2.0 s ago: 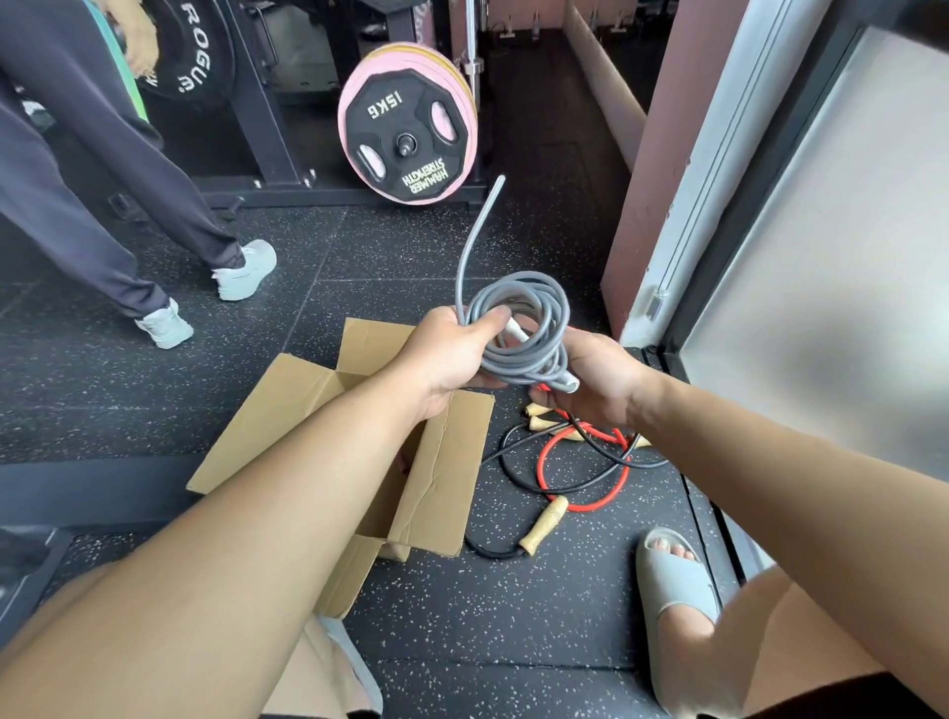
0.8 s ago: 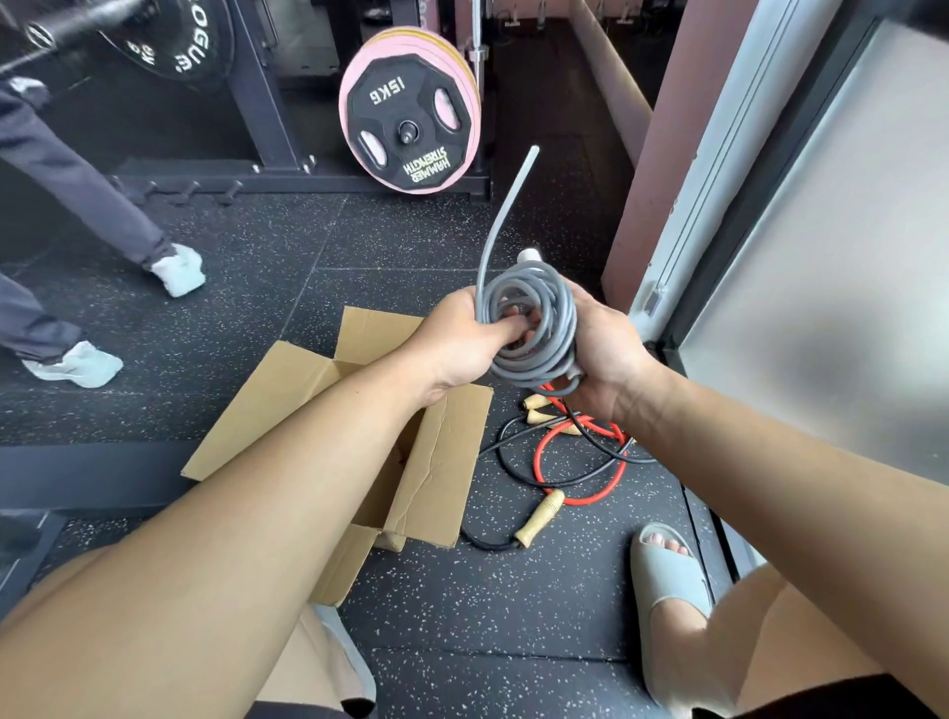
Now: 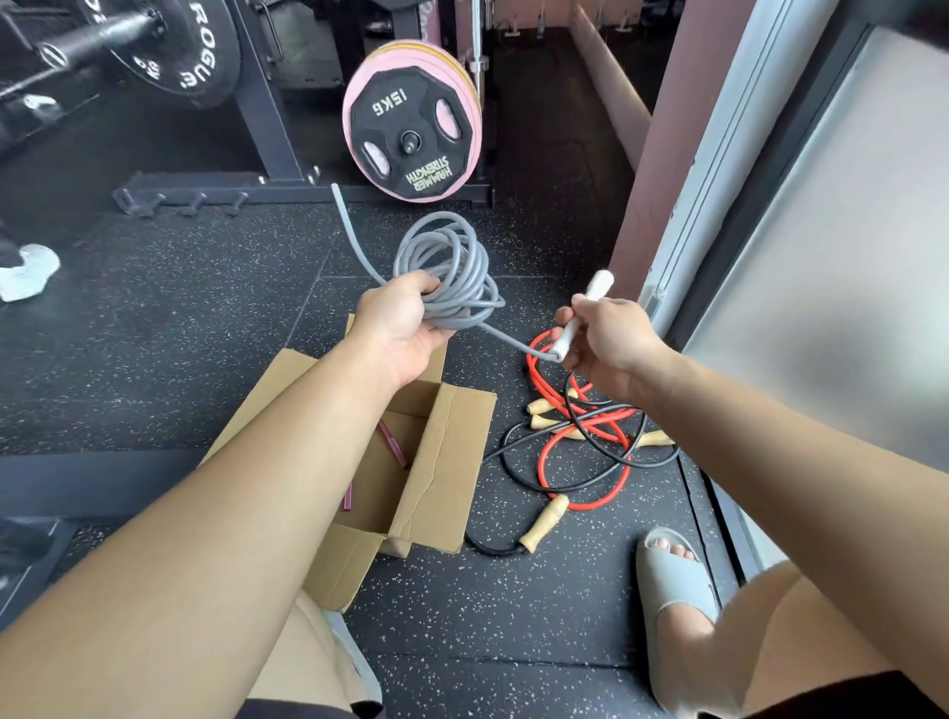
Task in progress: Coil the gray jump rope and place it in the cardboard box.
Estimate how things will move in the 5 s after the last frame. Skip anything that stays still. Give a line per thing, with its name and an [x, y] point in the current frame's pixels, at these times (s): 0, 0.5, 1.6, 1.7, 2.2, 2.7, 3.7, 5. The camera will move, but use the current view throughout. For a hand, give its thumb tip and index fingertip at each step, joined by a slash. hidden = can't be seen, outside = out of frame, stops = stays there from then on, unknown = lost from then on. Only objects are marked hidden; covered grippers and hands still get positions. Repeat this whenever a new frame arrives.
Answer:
gray jump rope with white handle: [449, 273] [483, 289] [508, 311] [507, 340] [505, 347] [516, 388] [497, 356] [481, 327]
left hand: [438, 289]/[442, 278] [468, 304]/[471, 291] [496, 334]/[514, 330] [491, 334]/[507, 340] [495, 351]/[503, 356] [492, 372]/[496, 376] [474, 347]/[477, 357] [485, 321]/[488, 302]
right hand: [574, 302]/[572, 307] [517, 333]/[506, 359] [520, 285]/[490, 312] [494, 310]/[488, 299] [498, 337]/[505, 279] [609, 260]/[627, 250] [522, 303]/[515, 293] [537, 316]/[518, 304]

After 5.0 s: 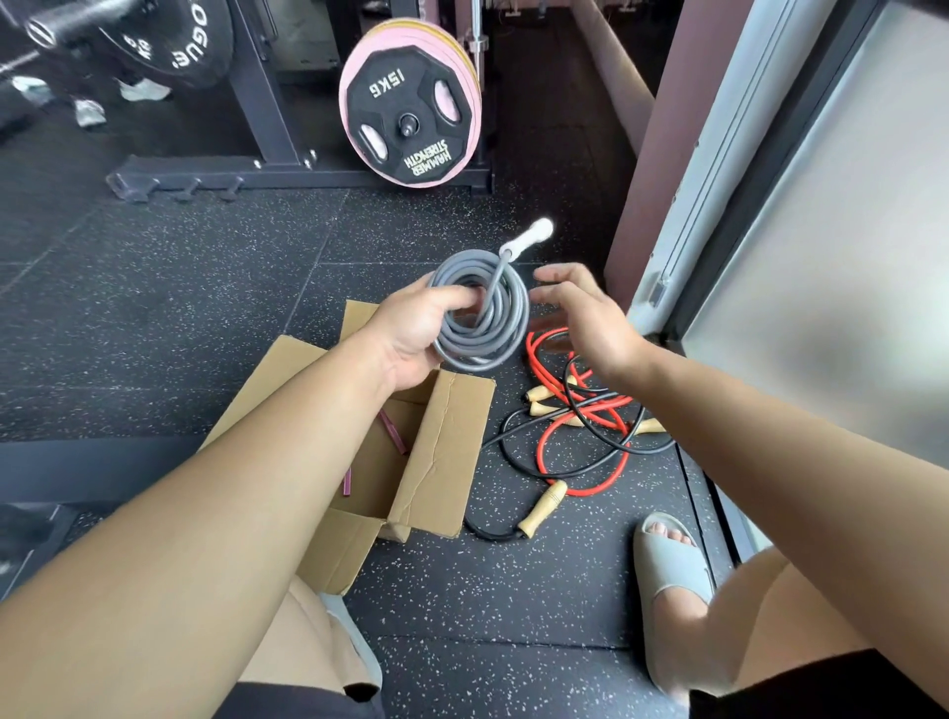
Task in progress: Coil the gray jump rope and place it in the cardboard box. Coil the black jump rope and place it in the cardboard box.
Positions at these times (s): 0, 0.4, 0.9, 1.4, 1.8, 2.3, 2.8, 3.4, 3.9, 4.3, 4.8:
gray jump rope with white handle: [480, 310] [457, 341] [402, 372] [356, 423] [382, 480] [385, 499] [379, 492] stops
black jump rope with wooden handles: [574, 422] [574, 422] [574, 422] [574, 422] [574, 422] [574, 422] [574, 422] [574, 422] [550, 379] [546, 365] [542, 439]
left hand: [485, 304]/[487, 285] [461, 334]/[461, 321] [403, 361]/[403, 364] [342, 439]/[347, 430] [370, 493]/[357, 492] [367, 489]/[356, 495] [393, 470]/[391, 473] [518, 506]/[518, 499] [536, 508]/[520, 501] [539, 484]/[530, 468] [530, 330]/[533, 331]
right hand: [537, 299]/[518, 287] [488, 293]/[497, 355] [419, 368]/[428, 382] [356, 410]/[366, 393] [381, 466]/[369, 445] [381, 467]/[363, 455] [433, 451]/[427, 439] [556, 508]/[548, 487] [551, 513]/[544, 491] [532, 453]/[560, 463] [552, 362]/[516, 398]

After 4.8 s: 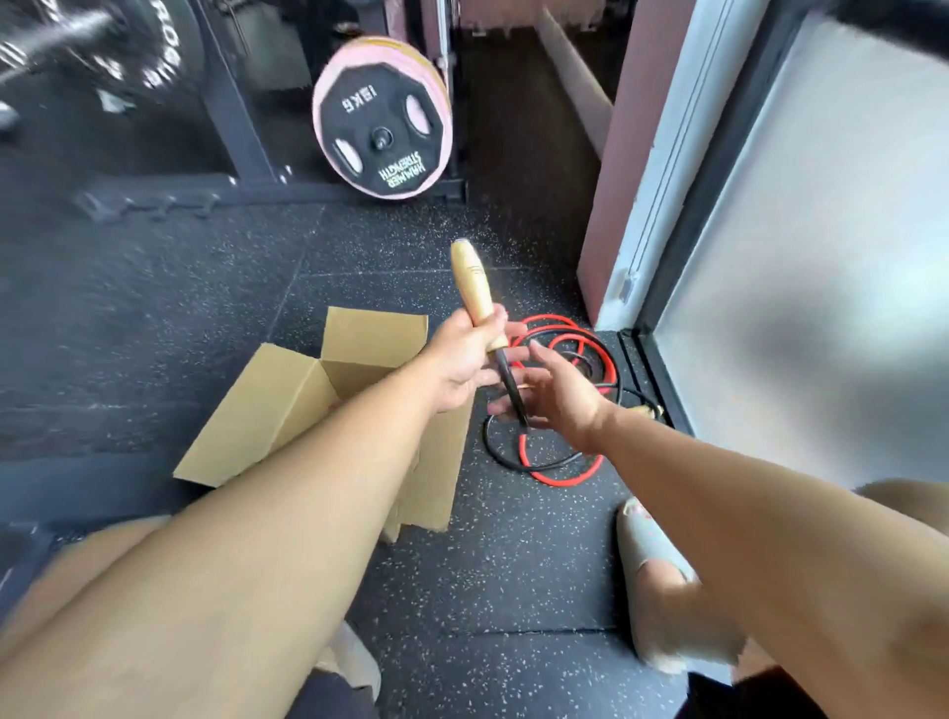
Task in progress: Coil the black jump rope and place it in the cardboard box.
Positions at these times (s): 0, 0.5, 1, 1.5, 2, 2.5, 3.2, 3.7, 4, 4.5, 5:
black jump rope with wooden handles: [513, 393] [528, 298] [499, 239] [520, 260] [533, 310] [541, 317] [557, 299] [525, 302] [509, 303] [475, 294] [479, 330]
left hand: [503, 314]/[506, 315] [458, 289]/[436, 337] [430, 243]/[444, 264] [481, 242]/[477, 275] [505, 239]/[508, 243] [555, 251]/[537, 276] [548, 346]/[541, 337] [552, 313]/[559, 302] [540, 271]/[538, 268] [502, 236]/[458, 229] [481, 246]/[463, 313]
right hand: [526, 345]/[494, 381] [501, 289]/[518, 296] [519, 250]/[529, 258] [508, 252]/[508, 244] [528, 259]/[505, 267] [511, 352]/[508, 337] [512, 252]/[524, 264] [508, 332]/[513, 231] [489, 332]/[520, 207] [506, 321]/[505, 333] [485, 334]/[516, 341]

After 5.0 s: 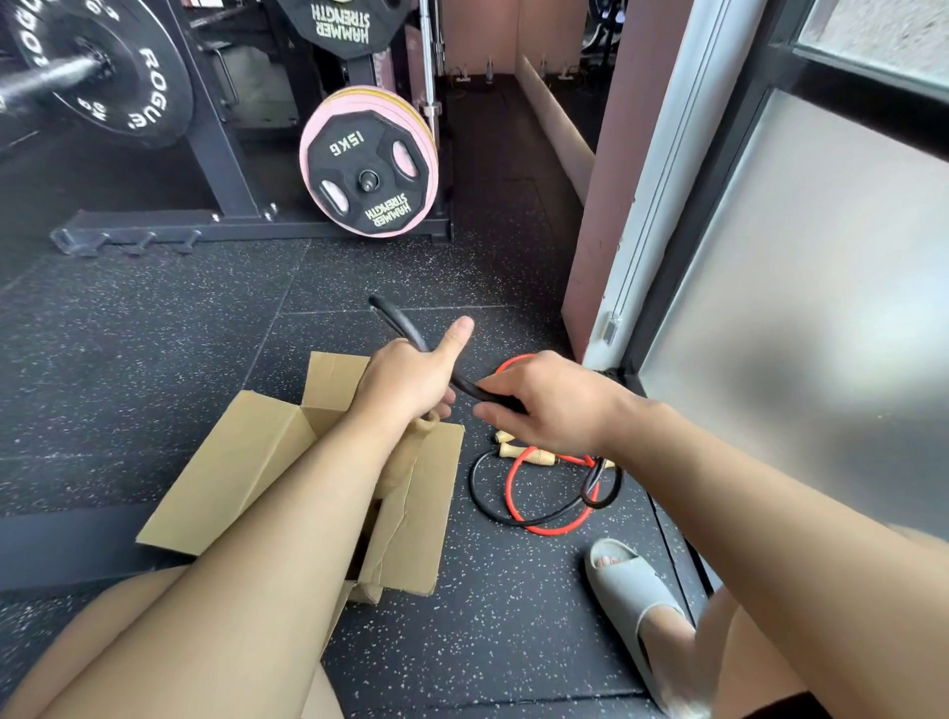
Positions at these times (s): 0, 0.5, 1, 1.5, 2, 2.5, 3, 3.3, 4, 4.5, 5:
black jump rope with wooden handles: [467, 385] [455, 363] [470, 378] [528, 364] [561, 400] [539, 408] [477, 377] [529, 408] [519, 402] [509, 395] [503, 383]
left hand: [470, 313]/[452, 377] [466, 329]/[470, 323] [496, 400]/[503, 341] [533, 402]/[513, 360] [529, 454]/[509, 362] [522, 431]/[457, 353] [472, 377]/[430, 378] [476, 460]/[459, 392] [462, 315]/[471, 340] [468, 329]/[474, 327] [537, 366]/[532, 367]
right hand: [475, 406]/[507, 414] [473, 408]/[466, 380] [473, 426]/[490, 404] [495, 404]/[489, 364] [505, 361]/[521, 335] [518, 334]/[507, 329] [536, 305]/[519, 331] [540, 312]/[511, 321] [520, 328]/[536, 348] [473, 424]/[496, 350] [496, 405]/[488, 359]

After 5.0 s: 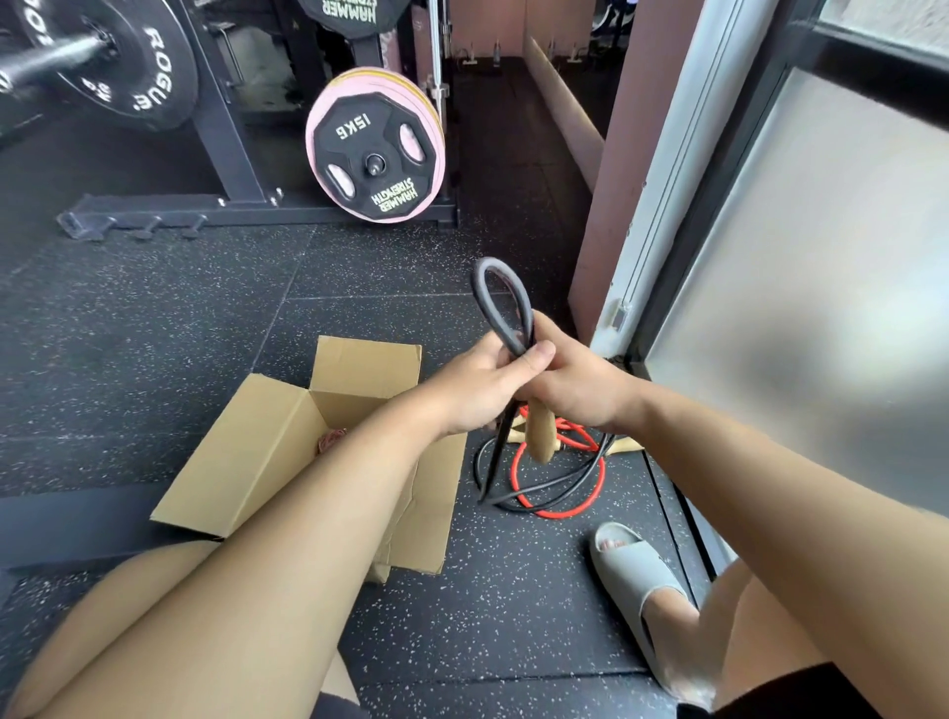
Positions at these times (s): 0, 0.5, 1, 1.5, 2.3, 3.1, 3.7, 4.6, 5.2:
black jump rope with wooden handles: [515, 363] [482, 366] [512, 389] [514, 372] [487, 345] [497, 362] [484, 352] [533, 403] [530, 391]
left hand: [549, 345]/[543, 348] [499, 329]/[511, 333] [500, 418]/[518, 368] [528, 374]/[536, 348] [515, 338]/[488, 346] [501, 355]/[510, 395] [537, 350]/[464, 393] [534, 372]/[530, 370] [531, 364]/[518, 368]
right hand: [508, 384]/[499, 339] [508, 410]/[489, 319] [530, 327]/[509, 343] [557, 289]/[484, 348] [479, 389]/[510, 366] [514, 385]/[505, 293] [494, 352]/[522, 387] [522, 338]/[500, 345] [532, 349]/[540, 347]

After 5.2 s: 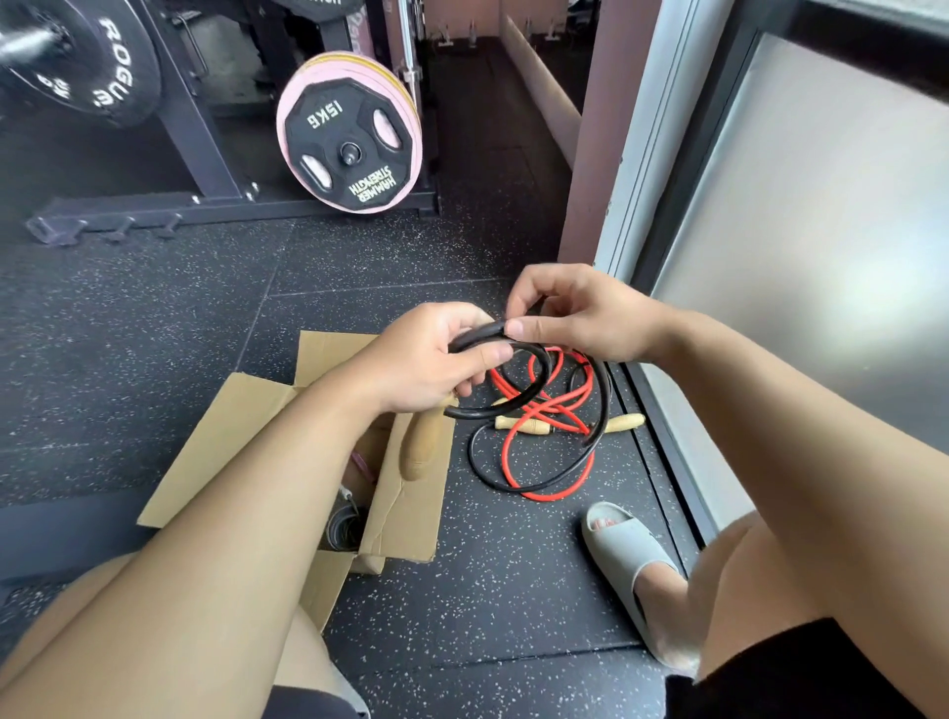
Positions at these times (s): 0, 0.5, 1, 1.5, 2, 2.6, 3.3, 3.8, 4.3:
black jump rope with wooden handles: [504, 374] [478, 375] [490, 388] [501, 392] [507, 358] [521, 383] [477, 319] [457, 296] [445, 294]
left hand: [503, 347]/[491, 352] [476, 336]/[472, 346] [485, 336]/[483, 350] [494, 350]/[492, 365] [454, 358]/[465, 347] [489, 300]/[490, 345] [424, 270]/[434, 296] [382, 240]/[403, 262] [386, 245]/[402, 255]
right hand: [504, 332]/[513, 329] [501, 316]/[493, 332] [494, 324]/[491, 345] [493, 324]/[466, 335] [502, 323]/[497, 313] [516, 287]/[527, 311] [571, 244]/[561, 249] [515, 347]/[502, 320] [514, 364]/[516, 303]

